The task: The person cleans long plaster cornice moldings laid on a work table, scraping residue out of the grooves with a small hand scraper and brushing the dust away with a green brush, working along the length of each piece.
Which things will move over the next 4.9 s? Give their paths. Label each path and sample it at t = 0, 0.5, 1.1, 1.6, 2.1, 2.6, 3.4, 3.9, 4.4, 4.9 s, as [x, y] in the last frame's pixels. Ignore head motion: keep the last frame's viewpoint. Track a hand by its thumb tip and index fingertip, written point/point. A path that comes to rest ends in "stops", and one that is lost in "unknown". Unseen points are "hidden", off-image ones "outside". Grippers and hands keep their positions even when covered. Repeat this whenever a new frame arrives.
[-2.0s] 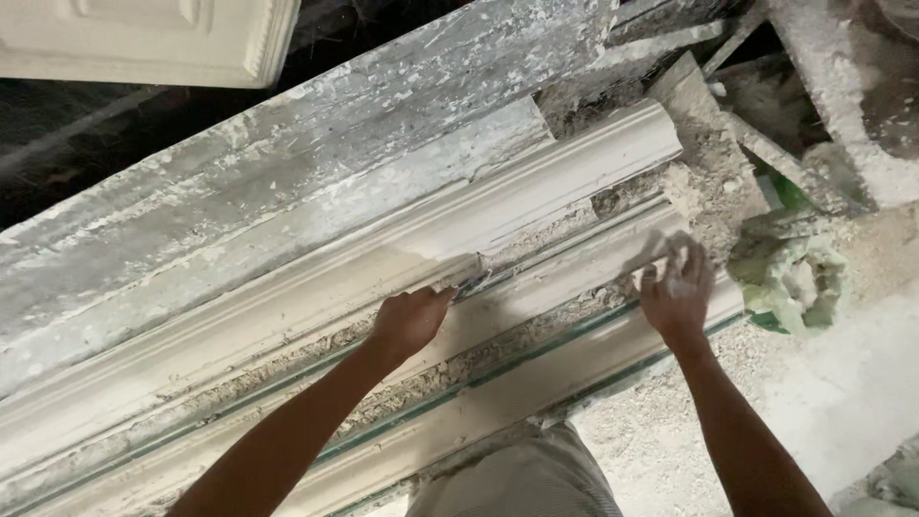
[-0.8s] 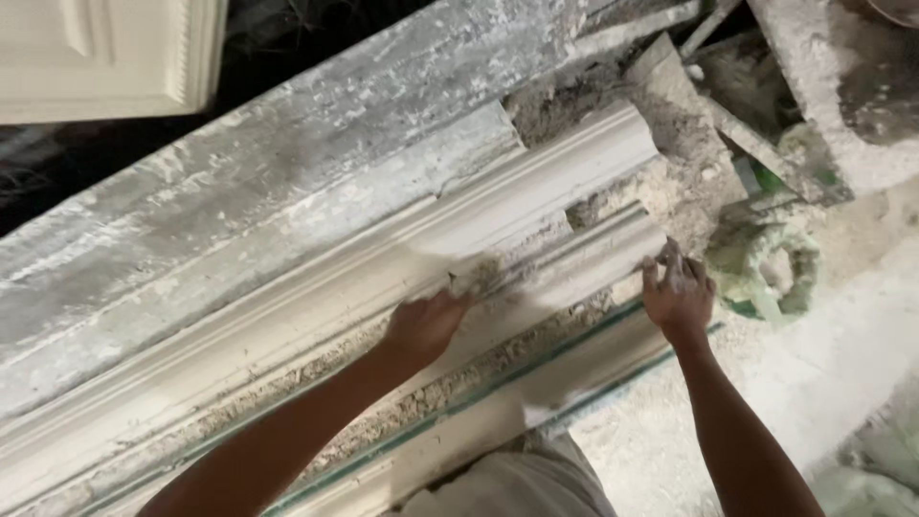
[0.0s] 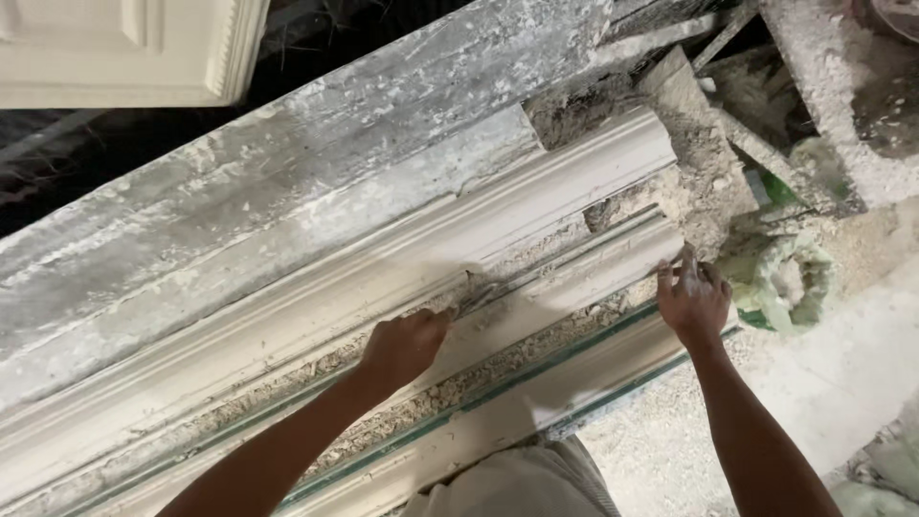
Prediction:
small metal hand scraper: [471, 302] [501, 286] [494, 285] [490, 282] [495, 285] [536, 263] [525, 268] [617, 224] [648, 203] [459, 349]
left hand: [441, 330]/[450, 310] [462, 312]/[474, 297] [478, 309]/[483, 298] [459, 305]/[468, 299] [476, 308]/[481, 298] [511, 285]/[516, 272] [522, 291]/[519, 273] [606, 242]/[610, 238] [637, 221]/[629, 227] [459, 390]/[448, 358]
right hand: [661, 265]/[688, 242] [659, 261]/[692, 240] [651, 268]/[687, 245] [636, 273]/[682, 242] [631, 274]/[680, 247] [629, 272]/[678, 245] [627, 270]/[675, 245] [628, 267]/[677, 240] [627, 266]/[676, 238] [635, 254]/[688, 222]

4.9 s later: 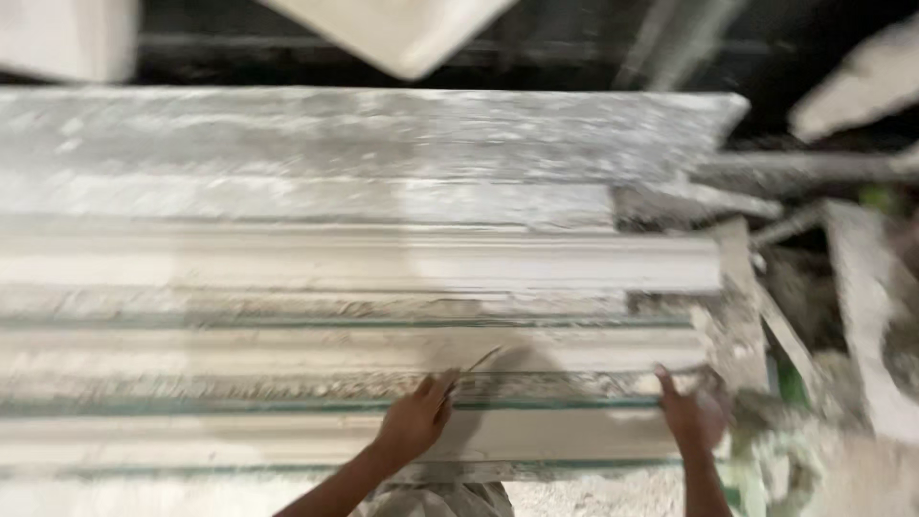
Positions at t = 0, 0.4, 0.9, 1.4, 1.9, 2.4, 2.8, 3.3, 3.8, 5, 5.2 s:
small metal hand scraper: [468, 368] [357, 420] outside outside outside outside outside outside outside outside outside
left hand: [451, 403]/[454, 370] [360, 464]/[354, 440] outside outside outside outside outside outside outside outside outside
right hand: [656, 366]/[714, 362] [531, 330]/[547, 317] [188, 443]/[204, 439] [27, 495]/[41, 484] outside outside outside outside outside outside outside

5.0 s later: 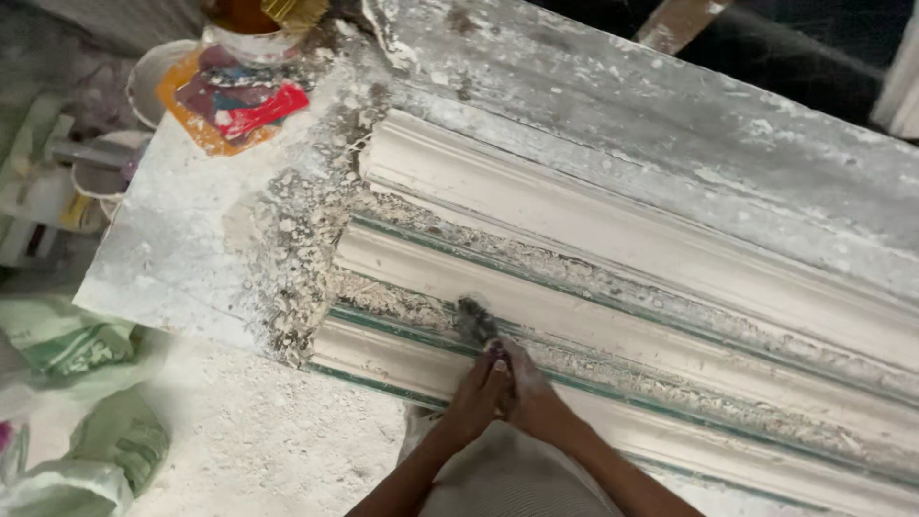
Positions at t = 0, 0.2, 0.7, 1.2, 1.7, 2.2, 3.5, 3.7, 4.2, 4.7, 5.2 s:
small metal hand scraper: [482, 332] [480, 316] [453, 306] [508, 320] [522, 327] [545, 341] [667, 377] [596, 356] [698, 388] [511, 350] [727, 410]
left hand: [495, 368]/[497, 358] [463, 350]/[467, 340] [425, 313]/[446, 308] [476, 315]/[491, 313] [488, 324]/[503, 318] [501, 336]/[519, 329] [633, 380]/[633, 376] [560, 358]/[573, 354] [664, 388]/[673, 386] [481, 351]/[509, 343] [714, 411]/[706, 397]
right hand: [494, 390]/[508, 336] [510, 410]/[521, 368] [685, 412]/[709, 403] [676, 407]/[703, 400] [685, 416]/[707, 405] [688, 420]/[709, 410] [682, 423]/[706, 412] [684, 422]/[707, 411] [685, 423]/[710, 412] [675, 413]/[700, 404] [686, 424]/[705, 413]

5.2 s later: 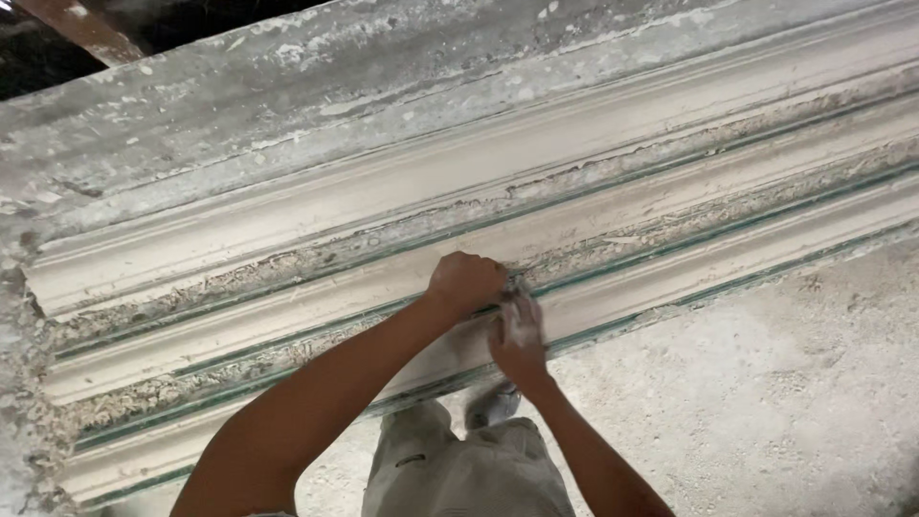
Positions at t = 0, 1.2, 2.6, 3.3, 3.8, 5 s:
small metal hand scraper: [508, 281] [504, 269] [491, 277] [486, 272] [562, 250] [662, 221]
left hand: [495, 291]/[487, 283] [474, 282]/[476, 276] [462, 298]/[477, 276] [454, 289]/[470, 272] [530, 266]/[537, 250] [631, 238]/[636, 234]
right hand: [499, 315]/[505, 296] [617, 263]/[621, 255] [616, 270]/[620, 259] [600, 273]/[608, 258] [645, 265]/[651, 251] [728, 238]/[742, 216]

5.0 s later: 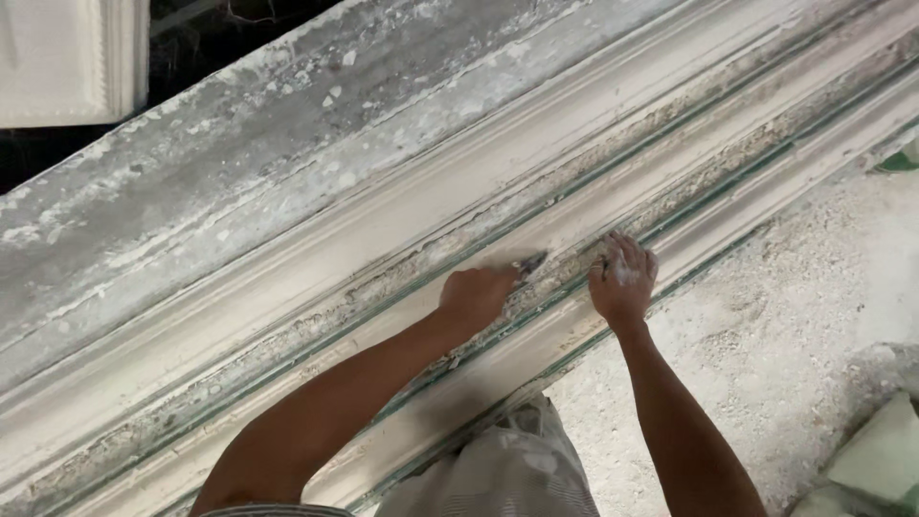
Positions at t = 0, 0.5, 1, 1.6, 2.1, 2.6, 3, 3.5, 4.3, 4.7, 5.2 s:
small metal hand scraper: [526, 267] [502, 285] [495, 283] [540, 252] [473, 299] [544, 253] [601, 218] [554, 258] [665, 191] [564, 246] [672, 170]
left hand: [498, 293]/[505, 286] [483, 305]/[485, 300] [470, 307]/[472, 296] [510, 278]/[518, 263] [452, 325]/[457, 301] [509, 290]/[523, 262] [569, 251]/[576, 239] [534, 284]/[546, 258] [632, 214]/[631, 208] [541, 277]/[549, 251] [651, 190]/[649, 186]
right hand: [599, 263]/[608, 237] [594, 265]/[605, 242] [581, 267]/[593, 242] [560, 284]/[580, 250] [671, 196]/[692, 168] [677, 201]/[693, 175] [677, 202]/[694, 177] [675, 208]/[689, 185] [670, 213]/[694, 187] [664, 218]/[689, 192] [644, 226]/[666, 203]

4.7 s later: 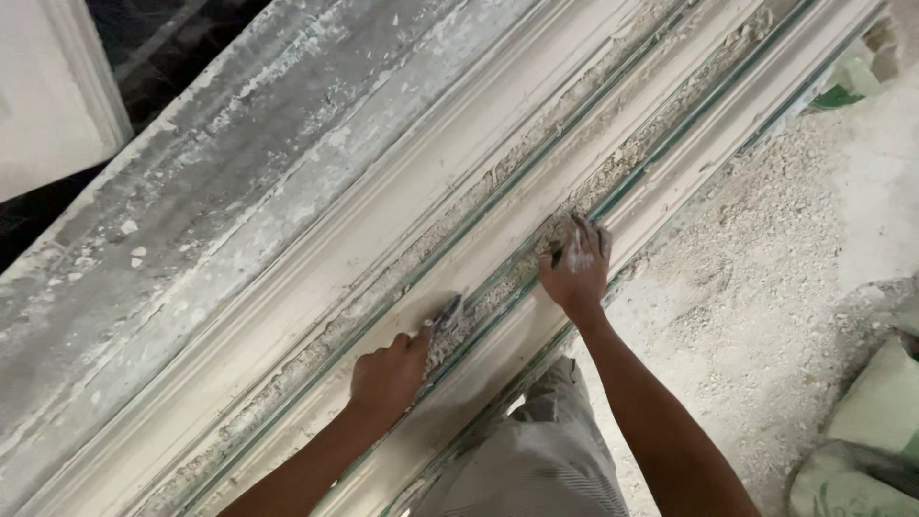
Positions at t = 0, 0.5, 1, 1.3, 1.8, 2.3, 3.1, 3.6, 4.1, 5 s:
small metal hand scraper: [441, 316] [537, 209] [512, 234] [472, 276] [491, 256] [515, 233] [595, 169] [553, 210] [566, 191] [537, 253]
left hand: [421, 356]/[426, 324] [519, 235]/[519, 230] [487, 278]/[497, 248] [462, 302]/[464, 278] [474, 292]/[475, 265] [491, 279]/[498, 250] [567, 211]/[570, 191] [528, 251]/[536, 220] [550, 231]/[552, 203] [541, 284]/[518, 270]
right hand: [549, 253]/[569, 220] [528, 267]/[546, 238] [628, 155]/[633, 120] [626, 145]/[637, 107] [628, 155]/[636, 111] [635, 150]/[638, 115] [639, 149]/[639, 115] [641, 151]/[642, 114] [641, 145]/[642, 114] [645, 124]/[647, 106]

